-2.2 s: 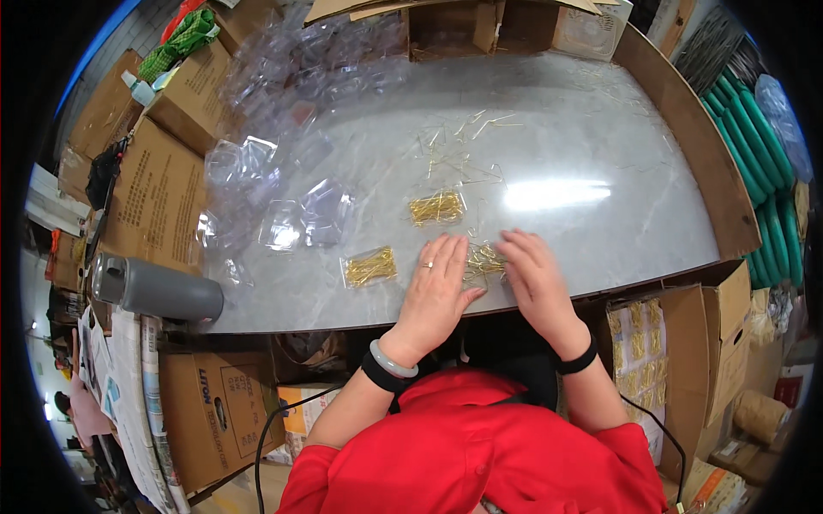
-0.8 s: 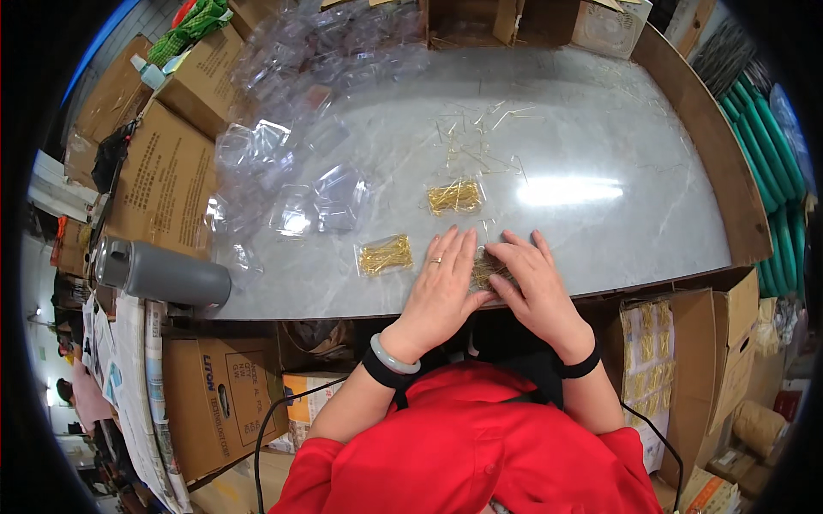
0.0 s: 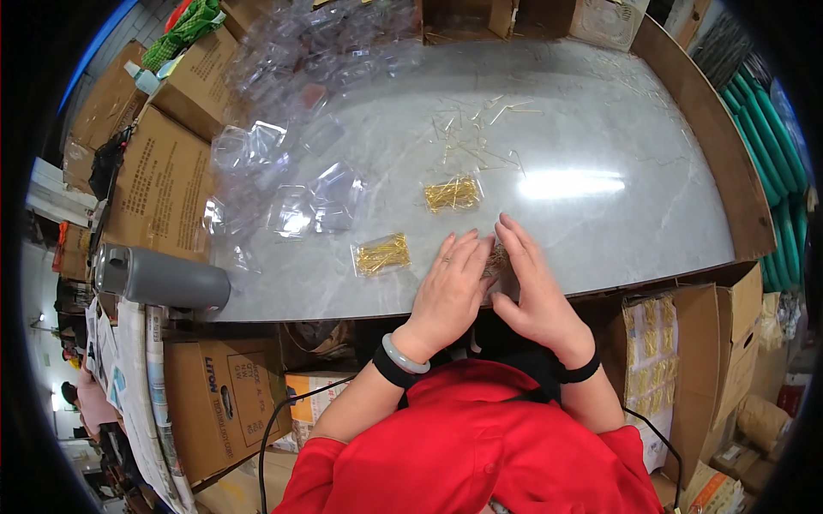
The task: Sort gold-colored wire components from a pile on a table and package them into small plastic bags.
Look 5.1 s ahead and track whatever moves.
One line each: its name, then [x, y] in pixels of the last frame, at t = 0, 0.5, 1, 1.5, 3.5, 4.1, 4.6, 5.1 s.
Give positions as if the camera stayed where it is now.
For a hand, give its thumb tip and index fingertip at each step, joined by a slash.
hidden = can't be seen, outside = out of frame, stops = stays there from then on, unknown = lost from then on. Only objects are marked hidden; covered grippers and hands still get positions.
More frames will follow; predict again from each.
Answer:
clear plastic tray of gold wires: [382, 254] [382, 254] [382, 254] [382, 254] [382, 254] [382, 254] [382, 254] [395, 332]
bunch of gold wire pins: [495, 261] [479, 265] [476, 267] [475, 265] hidden [478, 274] [467, 271] [470, 271]
left hand: [486, 280]/[489, 236] [461, 289]/[477, 236] [454, 291]/[451, 267] [462, 286]/[459, 251] [475, 291]/[484, 252] [469, 287]/[472, 239] [319, 261]/[314, 254] [388, 335]/[390, 339]
right hand: [498, 292]/[496, 227] [500, 273]/[494, 251] [504, 274]/[497, 254] [504, 275]/[496, 253] [496, 280]/[486, 251] [490, 286]/[482, 253] [493, 281]/[484, 259] [495, 278]/[485, 258]

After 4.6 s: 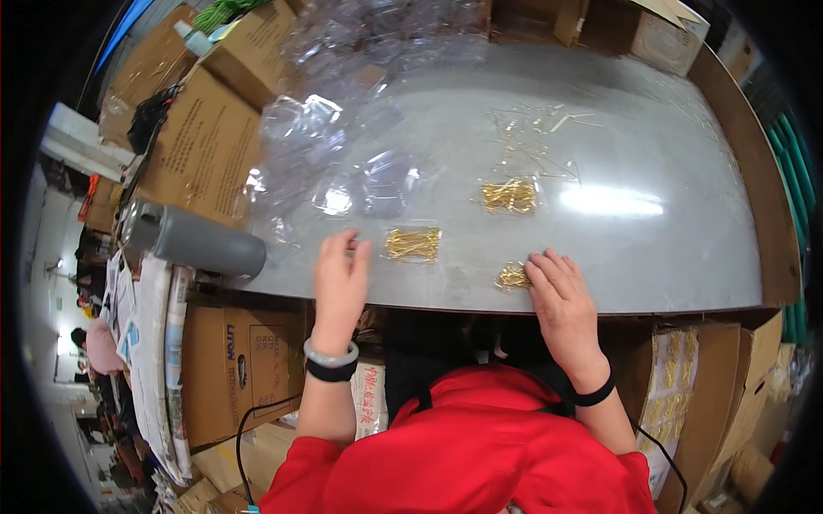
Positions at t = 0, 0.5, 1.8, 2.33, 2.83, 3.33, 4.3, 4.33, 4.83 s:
clear plastic tray of gold wires: [411, 244] [462, 328] [479, 282] [482, 284] [502, 283] [504, 285] [496, 291] stops
left hand: [367, 243]/[361, 235] [427, 327]/[428, 332] [463, 294]/[451, 271] [482, 298]/[472, 261] [501, 306]/[499, 266] [503, 311]/[498, 272] [494, 336]/[476, 248] [492, 337]/[474, 246] [466, 345]/[443, 228]
right hand: [538, 288]/[533, 266] [540, 286]/[534, 265] [503, 292]/[496, 270] [506, 291]/[503, 260] [525, 287]/[530, 258] [519, 301]/[522, 259] [498, 323]/[511, 271] [496, 323]/[511, 270] [478, 313]/[494, 272]

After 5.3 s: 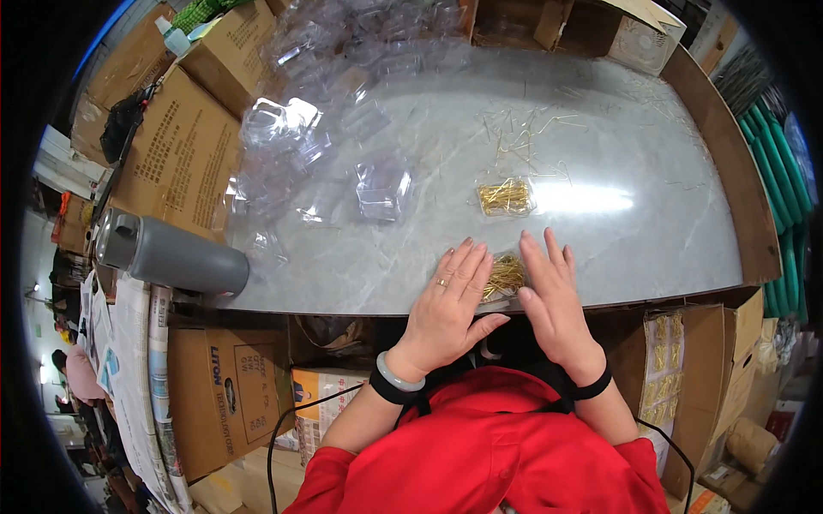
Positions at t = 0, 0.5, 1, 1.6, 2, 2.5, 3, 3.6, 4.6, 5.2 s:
clear plastic tray of gold wires: [498, 276] [501, 279] [497, 273] [467, 251] [463, 243] stops
small bunch of gold wire pins: [521, 139] [521, 139] [532, 142] [584, 229] [585, 256] [547, 261] [541, 245] [532, 267] [538, 271] [523, 285]
left hand: [503, 317]/[490, 256] [505, 315]/[503, 266] [505, 315]/[505, 267] [481, 274]/[441, 228] [508, 322]/[514, 297] [518, 304]/[506, 253] [526, 292]/[524, 246] [521, 292]/[531, 248] [527, 286]/[526, 255] [510, 297]/[521, 274]
right hand: [514, 296]/[521, 244] [536, 272]/[540, 209] [501, 160]/[492, 131] [573, 262]/[567, 216] [577, 271]/[589, 233] [560, 291]/[573, 255] [547, 266]/[562, 241] [545, 288]/[539, 261] [559, 285]/[555, 246] [535, 299]/[530, 266]

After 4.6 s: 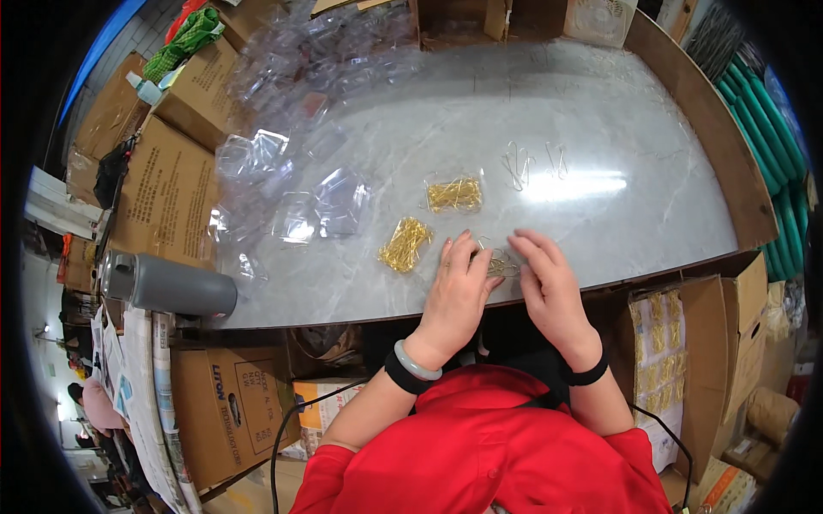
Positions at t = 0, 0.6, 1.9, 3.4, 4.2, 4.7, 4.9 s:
clear plastic tray of gold wires: [405, 244] [405, 244] [405, 244] [459, 279] [467, 286] stops
small bunch of gold wire pins: [500, 263] [486, 280] [482, 301] [483, 256] [477, 280] hidden hidden
left hand: [494, 279]/[487, 250] [475, 292]/[482, 269] [467, 308]/[479, 296] [471, 304]/[467, 265] [477, 305]/[471, 245] [477, 312]/[470, 250] [480, 314]/[468, 243]
right hand: [524, 275]/[513, 236] [501, 292]/[489, 259] [494, 313]/[488, 302] [498, 273]/[506, 274] [479, 296]/[489, 279] [488, 298]/[491, 277] [481, 294]/[489, 266]

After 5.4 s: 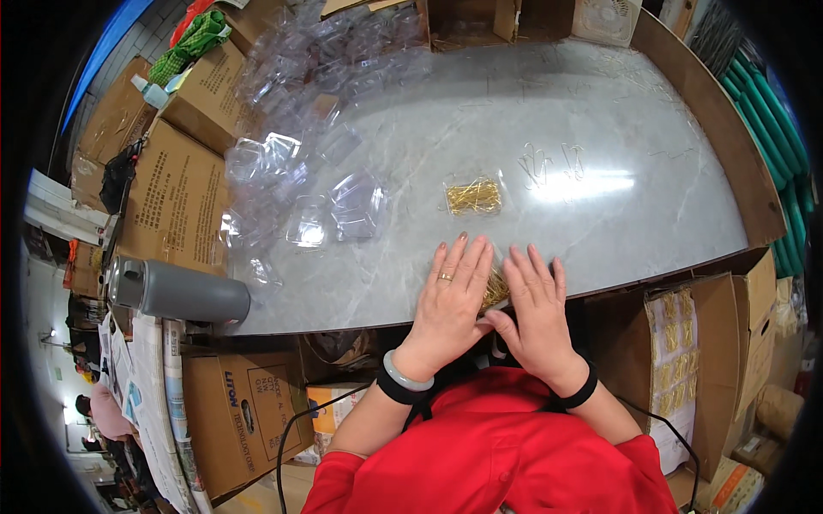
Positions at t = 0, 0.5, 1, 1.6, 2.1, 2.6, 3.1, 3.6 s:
clear plastic tray of gold wires: [490, 287] [490, 283] [474, 274] [686, 222] [698, 228] [709, 235] stops
left hand: [492, 315]/[489, 245] [483, 308]/[483, 246] [485, 316]/[468, 246] [429, 295]/[404, 237] [441, 294]/[413, 247] [441, 294]/[417, 256] [436, 299]/[417, 266] [436, 296]/[421, 266]
right hand: [490, 311]/[509, 259] [479, 318]/[515, 257] [485, 310]/[492, 263] [690, 239]/[706, 219] [698, 178]/[719, 156] [707, 187]/[709, 184] [639, 169]/[631, 149] [701, 195]/[702, 199]

